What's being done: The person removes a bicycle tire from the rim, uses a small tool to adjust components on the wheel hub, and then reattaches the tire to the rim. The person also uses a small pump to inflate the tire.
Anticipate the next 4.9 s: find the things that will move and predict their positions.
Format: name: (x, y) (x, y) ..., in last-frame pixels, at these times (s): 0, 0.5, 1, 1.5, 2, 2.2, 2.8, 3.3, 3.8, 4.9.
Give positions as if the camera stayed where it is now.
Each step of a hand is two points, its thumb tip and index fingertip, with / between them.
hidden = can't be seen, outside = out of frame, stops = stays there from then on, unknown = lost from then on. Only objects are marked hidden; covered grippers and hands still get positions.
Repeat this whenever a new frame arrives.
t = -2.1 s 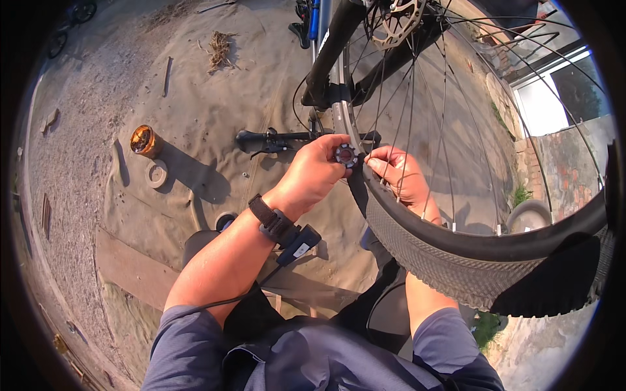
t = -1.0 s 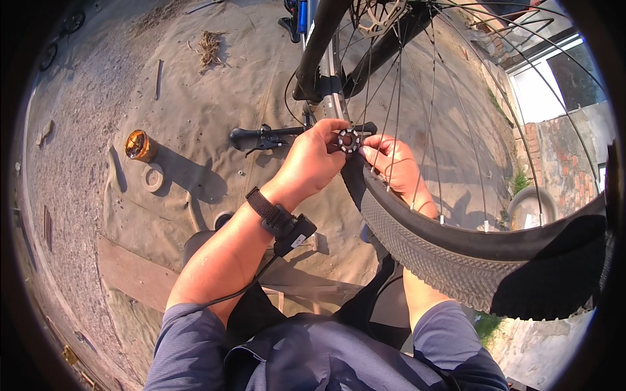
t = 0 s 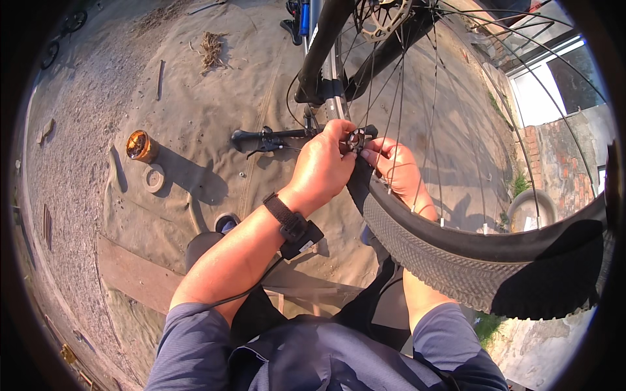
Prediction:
round metal spoke wrench: (356, 141) (360, 141) (362, 145) (363, 143) (372, 146) stops
bicycle front wheel with knobby tire: (456, 85) (458, 86) (459, 84) (459, 83) (450, 74) (445, 70) stops
left hand: (350, 153)/(349, 129) (356, 154)/(352, 132) (356, 157)/(355, 137) (353, 153)/(351, 139) (382, 155)/(360, 143) (379, 152)/(363, 142) (386, 152)/(357, 144) (381, 154)/(356, 141) (374, 155)/(362, 139) (366, 154)/(354, 150)
right hand: (365, 153)/(363, 149) (366, 151)/(366, 146) (364, 155)/(361, 145) (365, 156)/(366, 150) (372, 158)/(375, 150) (368, 158)/(370, 151) (370, 163)/(379, 156) (380, 159)/(382, 152) (375, 157)/(374, 147) (375, 162)/(372, 145)

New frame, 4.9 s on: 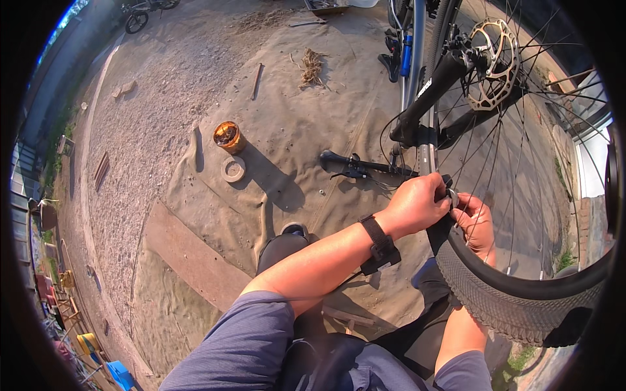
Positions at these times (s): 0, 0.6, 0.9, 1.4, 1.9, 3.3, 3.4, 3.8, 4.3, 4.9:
left hand: (446, 201)/(437, 196) (444, 204)/(441, 194) (444, 204)/(443, 194) (448, 208)/(444, 196) (448, 205)/(447, 193) (462, 202)/(444, 189) (462, 203)/(444, 190) (460, 205)/(445, 191) (453, 205)/(446, 190) (444, 198)/(439, 188)
right hand: (450, 211)/(451, 195) (447, 212)/(453, 182) (446, 212)/(449, 184) (447, 208)/(450, 191) (448, 209)/(452, 195) (449, 205)/(453, 197) (448, 205)/(451, 195) (455, 211)/(454, 191) (453, 205)/(459, 197) (449, 202)/(452, 193)

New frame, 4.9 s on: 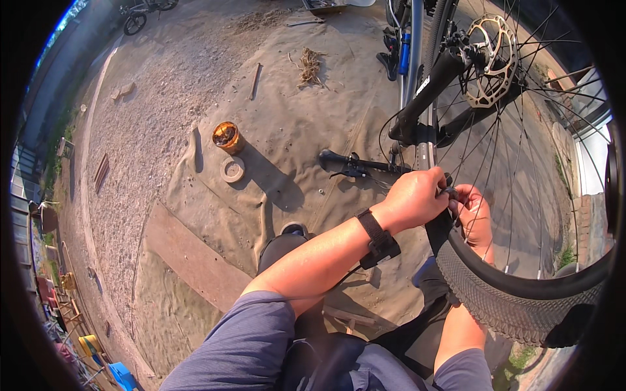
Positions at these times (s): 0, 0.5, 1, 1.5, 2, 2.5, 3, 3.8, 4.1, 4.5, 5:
left hand: (444, 197)/(438, 186) (442, 194)/(436, 183) (451, 198)/(438, 183) (450, 198)/(440, 184) (447, 197)/(445, 186) (444, 193)/(448, 186) (443, 194)/(445, 188) (458, 200)/(437, 187) (459, 196)/(438, 185) (457, 196)/(441, 184) (450, 195)/(441, 184)

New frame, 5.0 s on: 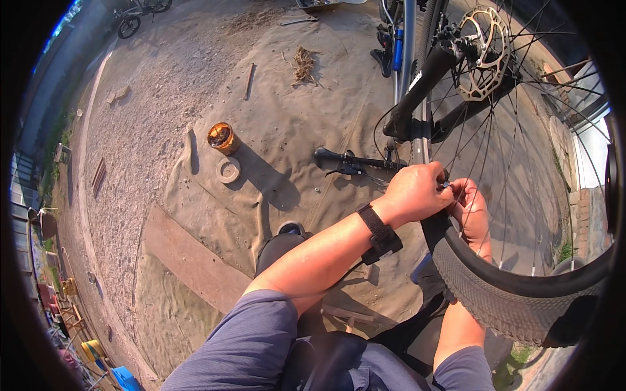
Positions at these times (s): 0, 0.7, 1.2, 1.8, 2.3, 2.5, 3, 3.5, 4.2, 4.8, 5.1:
round metal spoke wrench: (444, 186) (442, 183) (444, 183) (442, 183) (442, 183) (442, 184) (444, 186) (445, 189) (450, 193) (455, 198) (456, 200)
left hand: (446, 191)/(436, 180) (439, 184)/(429, 180) (440, 184)/(428, 178) (435, 185)/(430, 178) (437, 186)/(429, 178) (437, 186)/(430, 179) (438, 188)/(433, 180) (443, 195)/(437, 183) (441, 196)/(445, 192) (446, 195)/(439, 190) (454, 197)/(438, 193)
right hand: (447, 194)/(450, 184) (442, 188)/(444, 180) (443, 189)/(442, 179) (446, 186)/(441, 178) (447, 189)/(443, 179) (448, 189)/(445, 180) (447, 193)/(446, 181) (449, 195)/(444, 177) (443, 203)/(443, 182) (440, 203)/(447, 200) (441, 203)/(453, 204)

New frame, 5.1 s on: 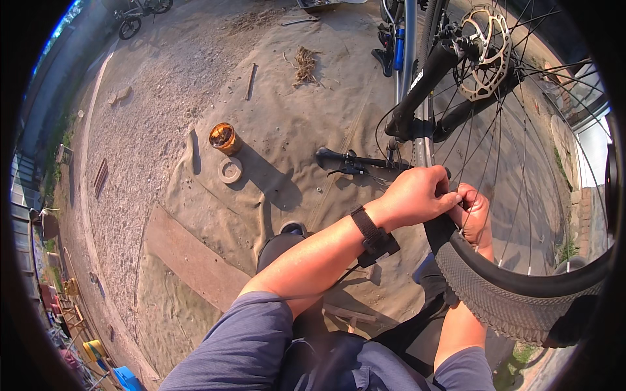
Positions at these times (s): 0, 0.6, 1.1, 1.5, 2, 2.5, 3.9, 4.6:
round metal spoke wrench: (458, 200) (452, 192) (449, 189) (448, 188) (447, 186) (444, 185) (427, 171) (432, 147)
bicycle front wheel with knobby tire: (515, 128) (515, 128) (515, 128) (515, 128) (515, 128) (514, 128) (522, 115) (527, 106)
left hand: (456, 197)/(440, 193) (461, 198)/(437, 187) (455, 195)/(439, 182) (451, 195)/(439, 183) (440, 190)/(433, 180) (439, 187)/(434, 180) (422, 170)/(427, 158) (444, 112)/(445, 127)
right hand: (443, 203)/(455, 204) (445, 200)/(452, 195) (448, 209)/(450, 186) (450, 199)/(451, 185) (443, 194)/(446, 184) (443, 198)/(446, 183) (437, 195)/(438, 185) (436, 193)/(435, 187)

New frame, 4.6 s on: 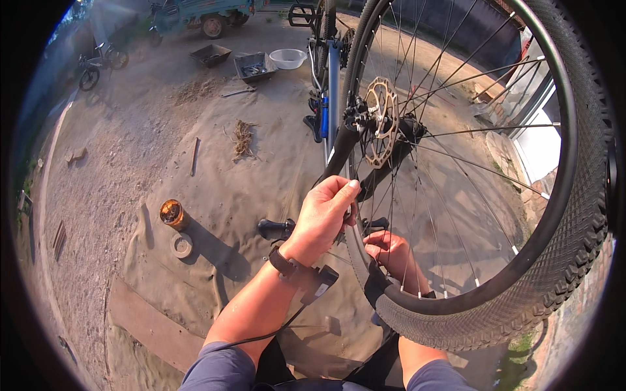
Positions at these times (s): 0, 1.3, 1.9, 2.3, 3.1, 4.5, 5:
round metal spoke wrench: (347, 212) (366, 147) hidden hidden hidden (340, 250) (355, 248)
bicycle front wheel with knobby tire: (435, 152) (435, 147) (438, 150) (436, 148) (441, 143) (444, 175) (442, 178)
left hand: (354, 181)/(357, 193) (374, 146)/(373, 111) (399, 50)/(395, 36) (401, 9)/(398, 15) outside (346, 259)/(350, 237) (358, 259)/(355, 233)
right hand: (366, 246)/(365, 241) (368, 247)/(366, 240) (369, 249)/(367, 243) (363, 250)/(362, 244) (432, 246)/(422, 237) (375, 254)/(371, 254) (373, 254)/(371, 252)

